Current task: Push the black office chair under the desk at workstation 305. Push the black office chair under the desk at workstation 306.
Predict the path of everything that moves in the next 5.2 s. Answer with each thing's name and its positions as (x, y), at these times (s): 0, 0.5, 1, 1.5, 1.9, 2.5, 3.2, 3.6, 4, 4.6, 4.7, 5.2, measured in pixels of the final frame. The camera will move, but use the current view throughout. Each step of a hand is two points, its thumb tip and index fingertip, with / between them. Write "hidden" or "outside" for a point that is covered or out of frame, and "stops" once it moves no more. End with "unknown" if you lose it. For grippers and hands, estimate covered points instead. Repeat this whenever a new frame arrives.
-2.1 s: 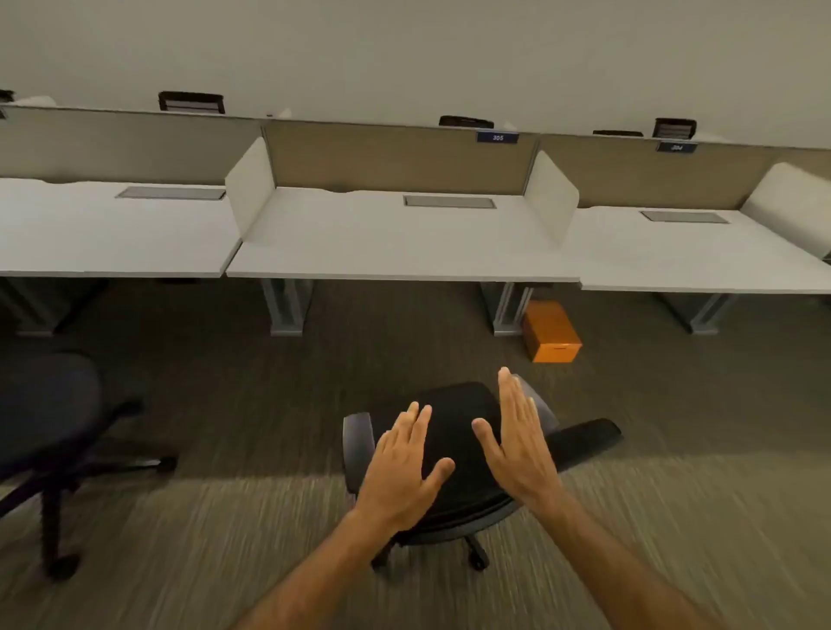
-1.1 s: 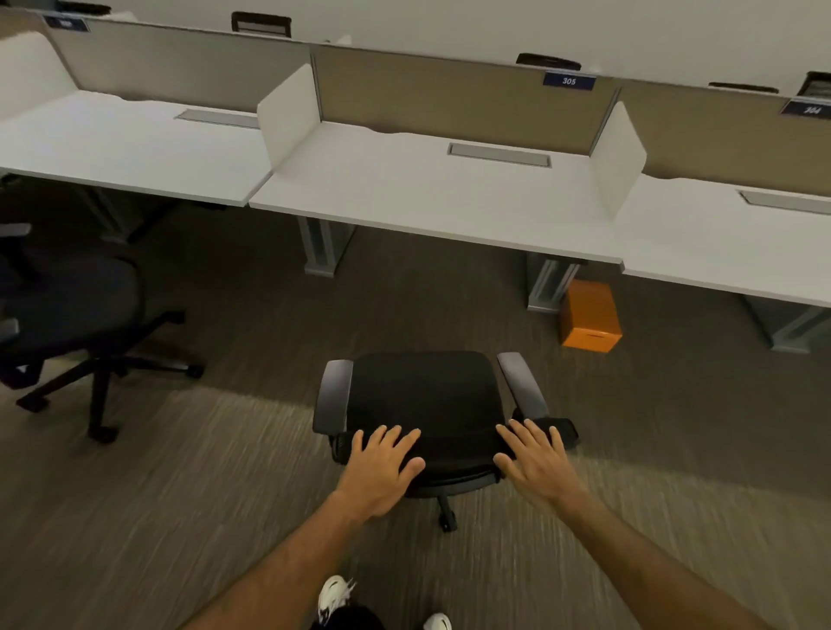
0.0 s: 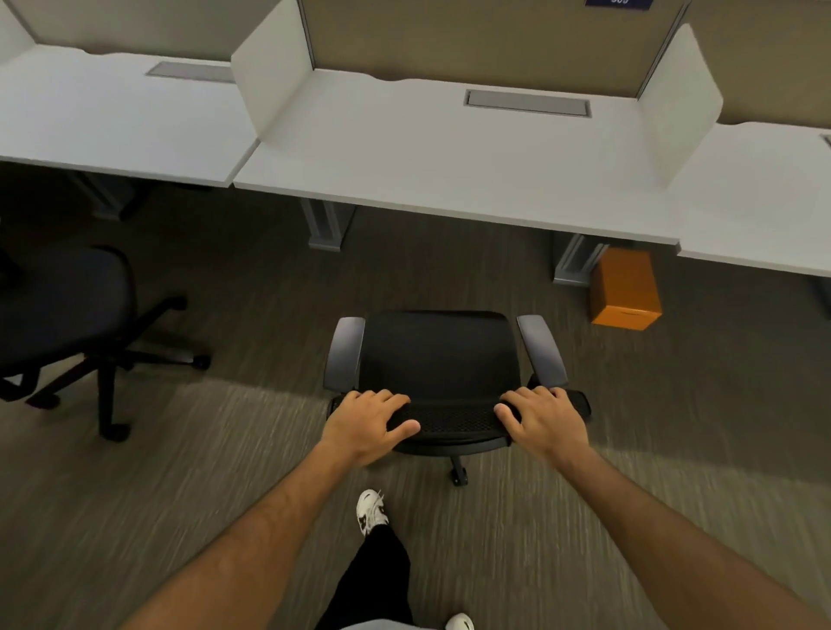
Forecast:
black office chair with slatted back: (448, 392) (440, 332) (438, 295) (435, 290) (406, 287) stops
left hand: (417, 415)/(406, 393) (394, 311)/(391, 304) (398, 248)/(396, 249) (397, 222)/(394, 230) (356, 195)/(352, 194) (130, 170)/(109, 167) outside outside outside outside outside outside
right hand: (500, 400)/(504, 401) (470, 314)/(475, 320) (465, 251)/(470, 262) (460, 228)/(466, 241) (409, 187)/(414, 196) (177, 150)/(174, 146) outside outside outside outside outside outside

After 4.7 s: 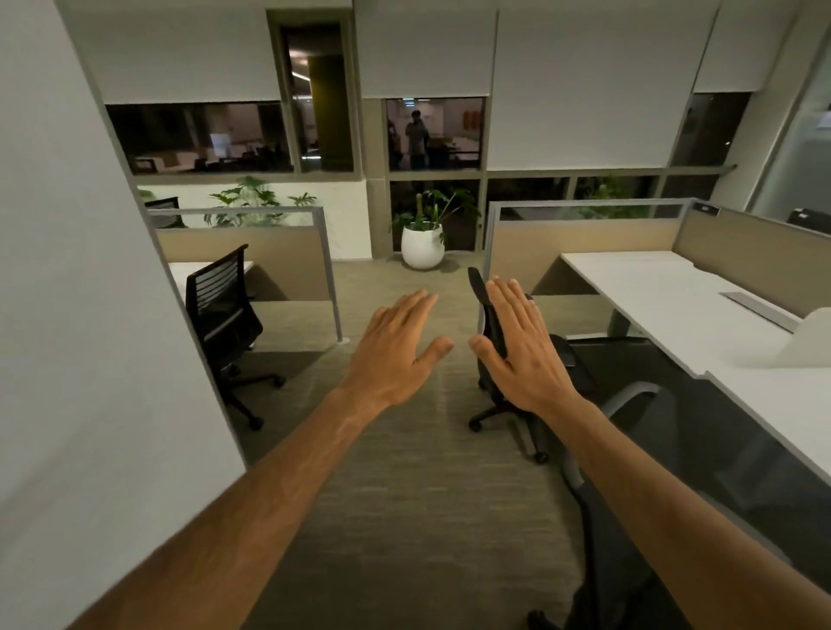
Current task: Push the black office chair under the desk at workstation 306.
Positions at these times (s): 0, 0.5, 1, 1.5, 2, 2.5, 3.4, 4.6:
black office chair with grey top bar: (636, 552) (636, 552) (636, 552) (636, 552) (636, 552) (636, 552) (665, 601) (702, 587)
left hand: (449, 335)/(431, 291) (483, 280)/(475, 253) (562, 288)/(567, 269) (641, 325)/(663, 313) (677, 384)/(713, 382) (633, 408)/(666, 420) (620, 415)/(648, 439) (650, 490)/(689, 504)
right hand: (472, 335)/(493, 282) (502, 280)/(519, 247) (570, 284)/(592, 261) (649, 326)/(691, 311) (667, 381)/(720, 380) (618, 401)/(664, 418) (595, 431)/(639, 455) (687, 564)/(744, 582)

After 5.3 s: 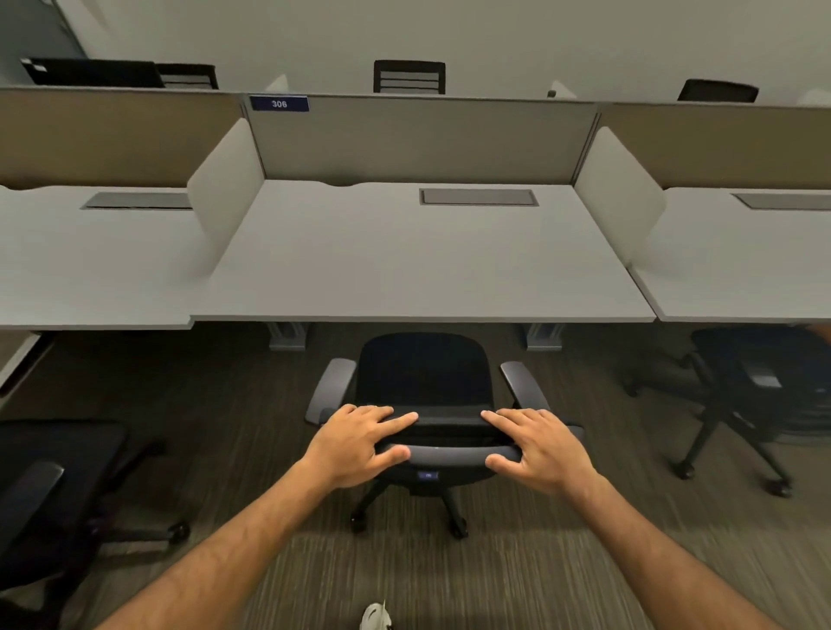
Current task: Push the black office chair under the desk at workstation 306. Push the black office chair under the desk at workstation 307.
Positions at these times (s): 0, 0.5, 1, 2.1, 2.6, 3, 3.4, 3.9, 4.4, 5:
black office chair with grey top bar: (431, 418) (444, 385) (415, 386) stops
left hand: (408, 444)/(415, 407) (417, 388)/(419, 362) (351, 373)/(328, 343) unknown
right hand: (485, 449)/(484, 407) (487, 392)/(484, 362) (413, 346)/(393, 327) unknown

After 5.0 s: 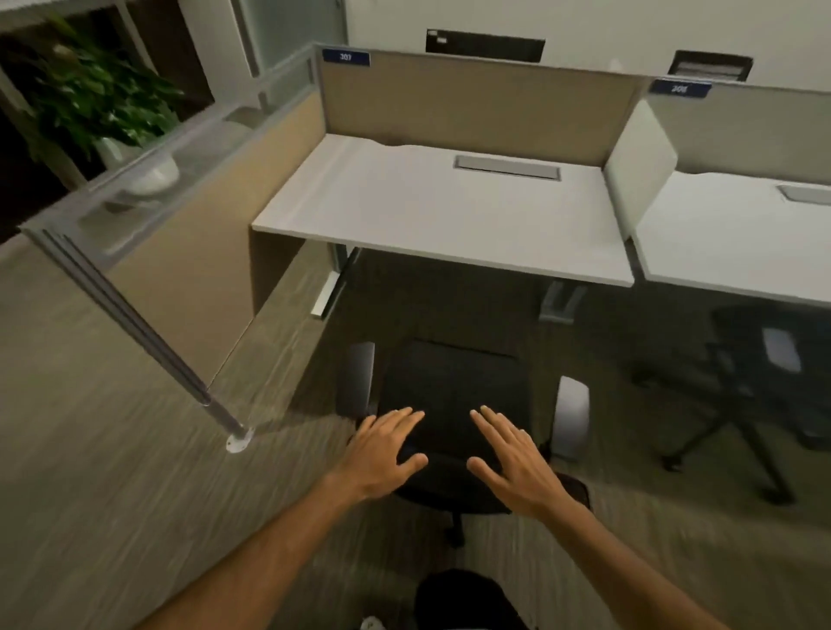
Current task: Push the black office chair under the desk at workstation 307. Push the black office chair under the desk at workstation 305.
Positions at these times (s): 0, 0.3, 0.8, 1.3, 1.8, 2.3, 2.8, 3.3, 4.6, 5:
black mesh office chair: (454, 435) (454, 435) (459, 438) (453, 405) (445, 375) (437, 328) (422, 293) (422, 275) (598, 268) hidden
left hand: (425, 458)/(420, 412) (424, 480)/(425, 441) (428, 483)/(432, 450) (430, 430)/(426, 407) (422, 366)/(418, 362) (405, 307)/(405, 307) (396, 269)/(398, 272) (406, 254)/(402, 262) outside outside
right hand: (471, 463)/(476, 414) (499, 498)/(506, 458) (495, 499)/(502, 467) (487, 441)/(496, 423) (488, 381)/(495, 376) (464, 318)/(471, 319) (461, 278)/(459, 282) (458, 261)/(460, 266) outside outside

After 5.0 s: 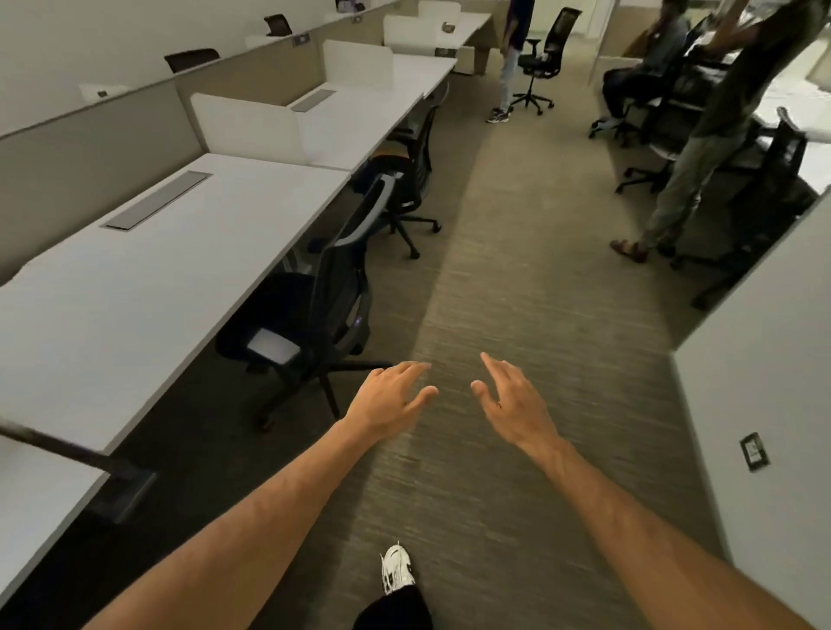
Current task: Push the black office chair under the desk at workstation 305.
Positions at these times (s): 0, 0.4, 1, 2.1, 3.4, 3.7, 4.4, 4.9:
left hand: (435, 380)/(429, 358) (457, 290)/(451, 277) (535, 210)/(525, 205) (555, 140)/(546, 136) (502, 99)/(487, 104) (487, 90)/(473, 94) (469, 81)/(455, 83) (446, 91)/(433, 91)
right hand: (478, 377)/(487, 350) (493, 293)/(504, 280) (563, 220)/(570, 207) (570, 137)/(575, 135) (508, 94)/(502, 93) (492, 88)/(486, 84) (469, 79)/(459, 76) (449, 85)/(440, 83)

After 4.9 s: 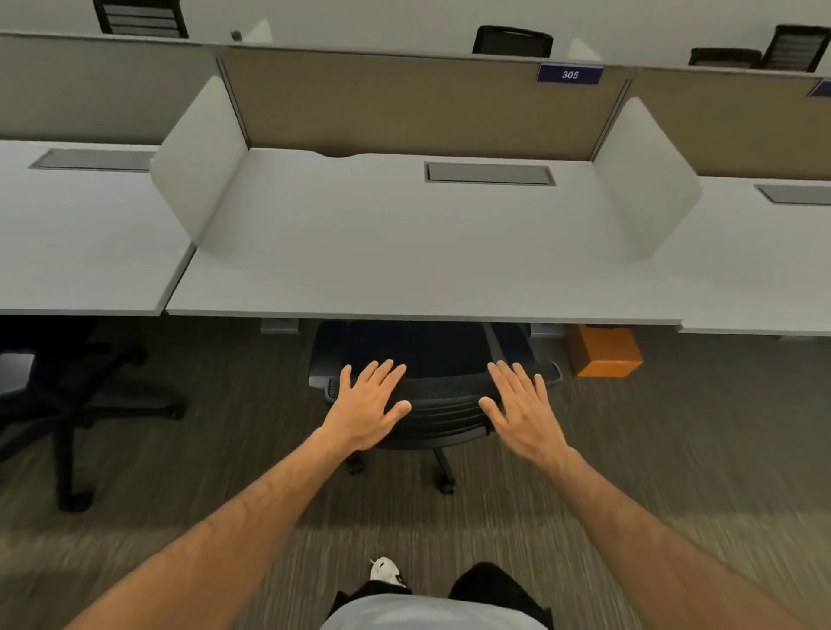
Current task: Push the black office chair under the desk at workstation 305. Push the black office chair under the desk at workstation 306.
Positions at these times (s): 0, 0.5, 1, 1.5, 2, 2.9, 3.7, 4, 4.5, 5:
black office chair with slatted back: (435, 390) (432, 393) (431, 383) (429, 364) (423, 348) (342, 321) (342, 321) (342, 321) hidden hidden
left hand: (407, 398)/(401, 363) (407, 387)/(400, 370) (406, 361)/(400, 348) (401, 327)/(396, 318) (387, 304)/(385, 299) (369, 291)/(358, 283) (109, 521)/(23, 535) outside outside outside
right hand: (485, 396)/(494, 363) (493, 372)/(494, 367) (486, 348)/(489, 352) (479, 318)/(483, 324) (463, 303)/(469, 310) (436, 290)/(439, 290) (161, 455)/(117, 432) outside outside outside

